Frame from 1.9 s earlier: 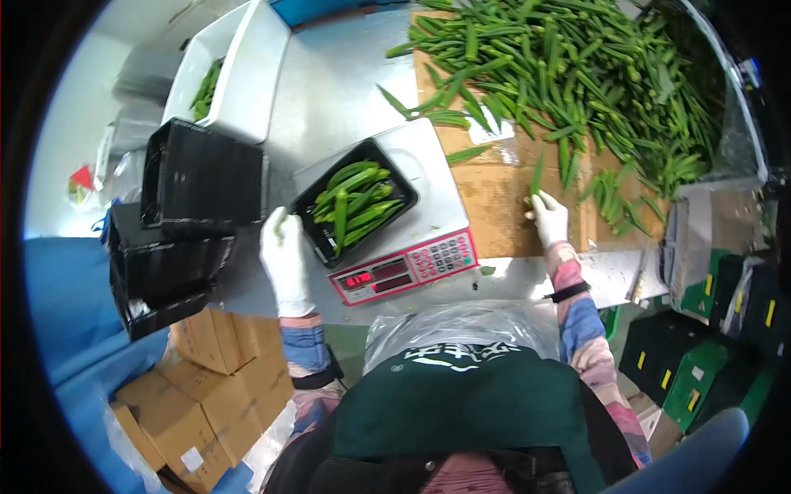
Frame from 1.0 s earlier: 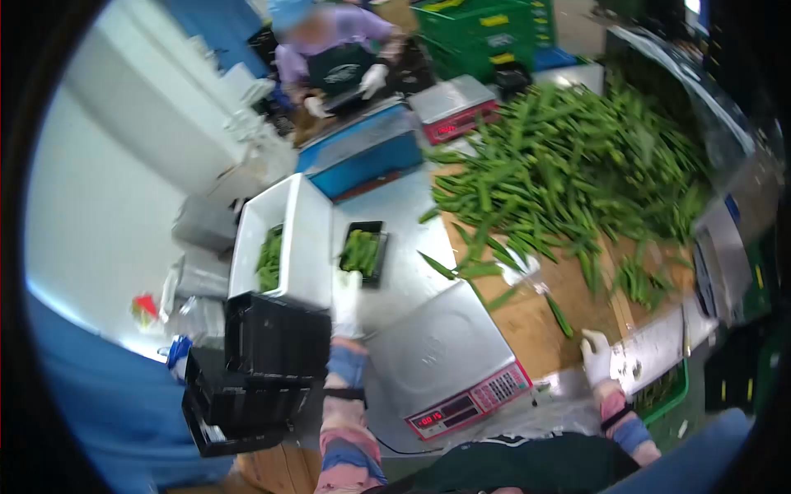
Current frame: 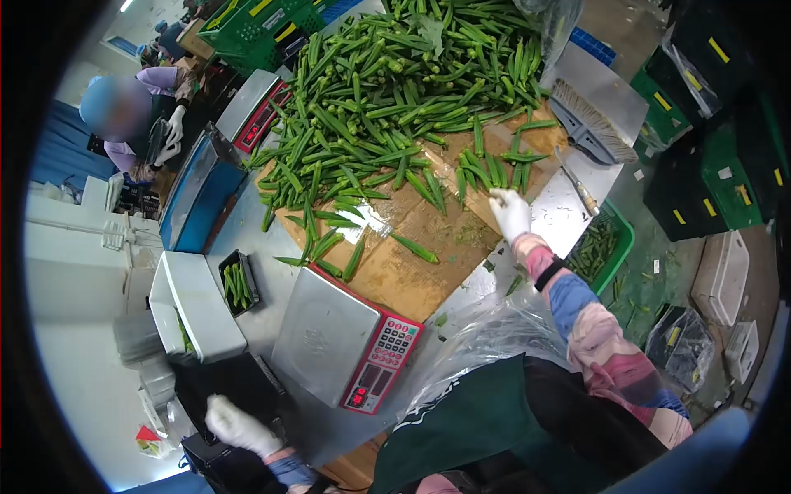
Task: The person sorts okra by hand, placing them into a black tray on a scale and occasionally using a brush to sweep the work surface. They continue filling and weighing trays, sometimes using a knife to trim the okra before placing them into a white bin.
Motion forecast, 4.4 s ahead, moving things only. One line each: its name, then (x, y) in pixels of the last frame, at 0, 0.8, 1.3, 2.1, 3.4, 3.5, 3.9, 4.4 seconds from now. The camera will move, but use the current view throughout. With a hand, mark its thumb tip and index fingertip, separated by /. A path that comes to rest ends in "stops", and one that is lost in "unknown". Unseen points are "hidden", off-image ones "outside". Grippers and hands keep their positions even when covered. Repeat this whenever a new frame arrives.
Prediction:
black plastic tray: (213, 385) (315, 337) (309, 348) stops
large green leaf: (430, 32) (430, 32) (430, 32) (430, 32) (421, 78) (438, 116) (470, 156) (458, 199)
left hand: (222, 402)/(219, 400) (318, 326)/(303, 314) (363, 198)/(354, 182) (365, 144)/(355, 135) (408, 178)/(406, 156) (419, 196)/(416, 177) (448, 274)/(447, 252) (464, 308)/(449, 288)
right hand: (490, 201)/(491, 193) (531, 167)/(533, 158) (559, 172)/(558, 167) (522, 128)/(521, 114) (419, 150)/(395, 132) (424, 171)/(398, 149) (463, 258)/(431, 228) (454, 175)/(450, 169)

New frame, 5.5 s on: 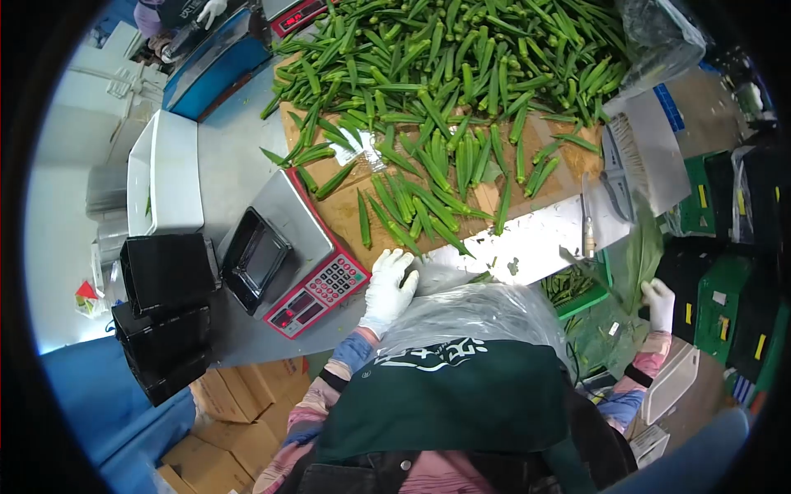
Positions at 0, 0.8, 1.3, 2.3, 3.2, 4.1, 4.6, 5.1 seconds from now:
bunch of okra pods: hidden (395, 226) (406, 194) (441, 220) (401, 197) (367, 207) (373, 220) (361, 242)
bunch of okra pods: hidden hidden (515, 196) (551, 170) (459, 211) (421, 179) (414, 202) (401, 235)
left hand: (414, 277)/(409, 257) (398, 233)/(391, 228) (408, 196)/(407, 181) (458, 245)/(463, 234) (397, 204)/(393, 193) (376, 197)/(375, 188) (372, 220)/(381, 200) (359, 240)/(371, 218)
right hand: (643, 283)/(643, 283) (483, 204)/(489, 188) (510, 204)/(505, 194) (544, 182)/(559, 171) (461, 232)/(471, 200) (433, 175)/(432, 160) (412, 216)/(407, 201) (404, 246)/(387, 227)

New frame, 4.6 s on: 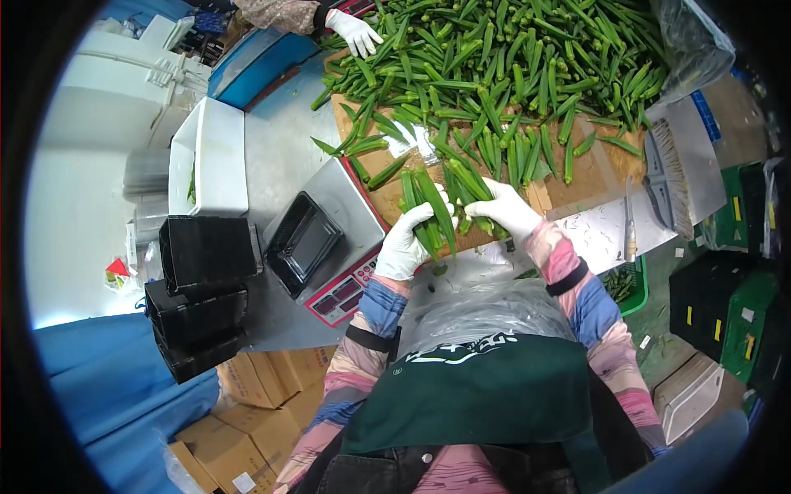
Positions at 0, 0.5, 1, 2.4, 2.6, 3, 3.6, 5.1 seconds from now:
black plastic tray: (303, 243) (303, 243) (303, 243) (346, 228) stops
bunch of okra pods: (428, 210) (418, 229) (299, 229) (348, 228) stops
bunch of okra pods: (470, 194) (458, 224) hidden hidden hidden hidden hidden hidden
left hand: (429, 209)/(437, 190) (417, 226)/(428, 207) (286, 228)/(284, 203) (306, 262)/(290, 243) (305, 263)/(291, 245) (304, 265)/(291, 251) (291, 264)/(279, 253) (258, 269)/(264, 260)
right hand: (468, 207)/(463, 192) (461, 234)/(444, 215) (293, 247)/(301, 223) (472, 212)/(482, 214) (440, 213)/(451, 202) (400, 231)/(398, 217) (599, 285)/(609, 274) (462, 264)/(469, 273)

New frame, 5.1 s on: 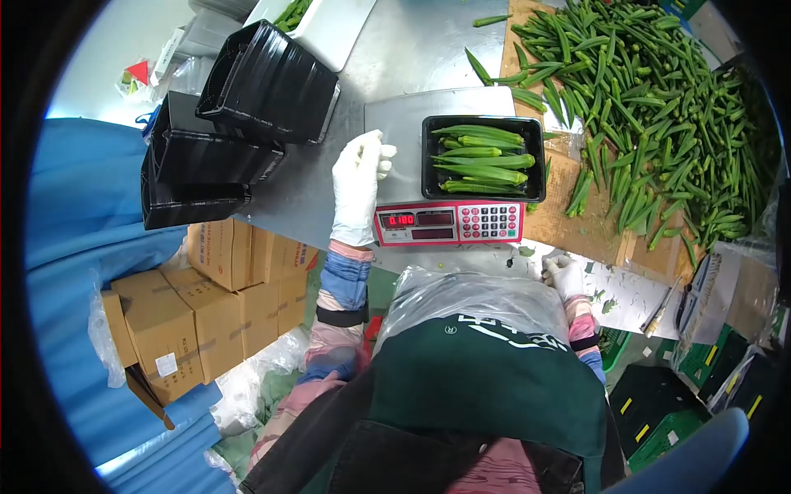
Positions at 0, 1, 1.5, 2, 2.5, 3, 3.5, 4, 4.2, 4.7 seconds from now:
black plastic tray: (483, 158) (404, 39) stops
black plastic tray: hidden hidden hidden (188, 60) (445, 146) (436, 153) stops
bunch of okra pods: (482, 159) (404, 39) stops
bunch of okra pods: hidden hidden hidden (582, 197) (584, 194) (596, 208) (602, 173) (662, 276) (653, 231) (679, 226)
bunch of okra pods: hidden hidden hidden hidden hidden (560, 168) (590, 165) (605, 176) (629, 174) (632, 189)
left hand: (374, 140)/(378, 135) (380, 51)/(376, 44) (245, 65)/(245, 75) (193, 65)/(193, 64) (472, 196)/(473, 182) (558, 196)/(557, 170) (592, 173)/(597, 166) (599, 175)/(605, 167) (632, 187)/(628, 181) (629, 202)/(628, 181)
right hand: (544, 258)/(544, 268) (549, 254)/(546, 268) (550, 253)/(546, 269) (554, 255)/(550, 270) (580, 204)/(598, 206) (593, 215)/(598, 208) (616, 200)/(619, 193) (661, 279)/(663, 276) (654, 239)/(661, 239) (675, 228)/(685, 234)

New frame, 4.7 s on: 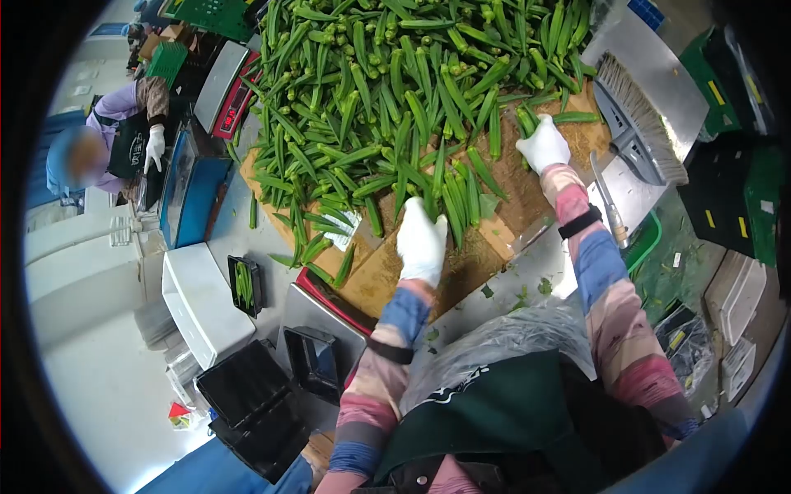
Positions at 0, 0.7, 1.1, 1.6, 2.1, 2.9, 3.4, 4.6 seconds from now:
bunch of okra pods: (528, 122) (484, 153) (447, 188) (467, 212) (471, 237) (306, 359) (315, 365) (315, 365)
bunch of okra pods: (430, 204) (427, 174) (429, 210) (429, 251) (422, 281) hidden hidden hidden
left hand: (440, 217)/(418, 206) (436, 191)/(418, 176) (451, 213)/(435, 199) (448, 244)/(439, 224) (421, 262)/(431, 250) (277, 366)/(285, 355) (264, 416)/(268, 402) (321, 397)/(315, 400)
right hand: (521, 139)/(542, 119) (483, 174)/(498, 143) (456, 208)/(464, 170) (450, 238)/(441, 195) (450, 260)/(443, 239) (291, 379)/(294, 359) (453, 325)/(448, 315) (465, 331)/(458, 323)

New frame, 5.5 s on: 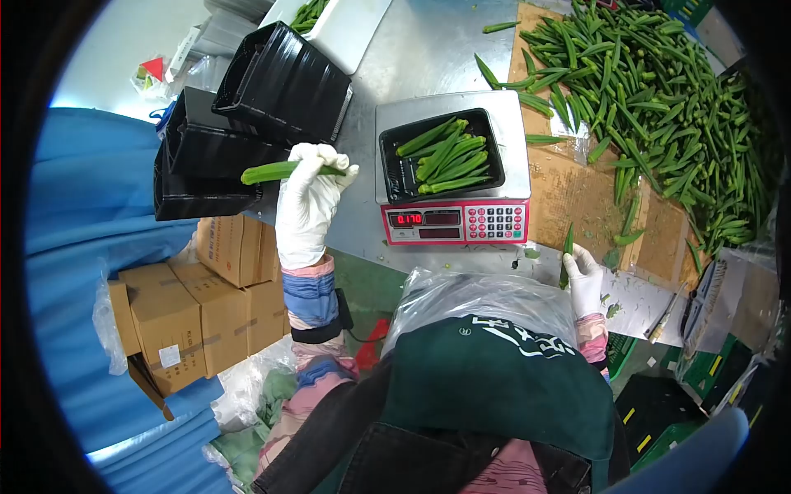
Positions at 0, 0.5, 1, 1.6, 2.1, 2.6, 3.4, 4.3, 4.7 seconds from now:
black plastic tray: (441, 156) (453, 126) (422, 32) stops
black plastic tray: hidden hidden hidden hidden (389, 70) (442, 131) stops
bunch of okra pods: (445, 157) (456, 127) (422, 32) (421, 25) stops
okra pod: (284, 170) (381, 112) (383, 39) (236, 67) (340, 117) (532, 127) (620, 84) (633, 124) (665, 225)
okra pod: (566, 256) (565, 251) (574, 247) (575, 246) (627, 253) hidden hidden hidden hidden
bunch of okra pods: hidden hidden hidden hidden hidden (647, 238) (665, 192) (658, 345) (712, 242)
left hand: (314, 155)/(316, 155) (404, 131)/(407, 135) (397, 49)/(393, 44) (254, 72)/(252, 78) (355, 103)/(357, 100) (570, 143)/(571, 134) (632, 109)/(627, 108) (626, 133)/(630, 124) (667, 236)/(660, 230)
right hand: (565, 255)/(566, 245) (561, 257)/(562, 247) (570, 254)/(571, 247) (564, 256)/(568, 247) (614, 249)/(614, 254) (641, 236)/(638, 236) (657, 198)/(656, 188) (656, 355)/(657, 345) (705, 248)/(703, 242)

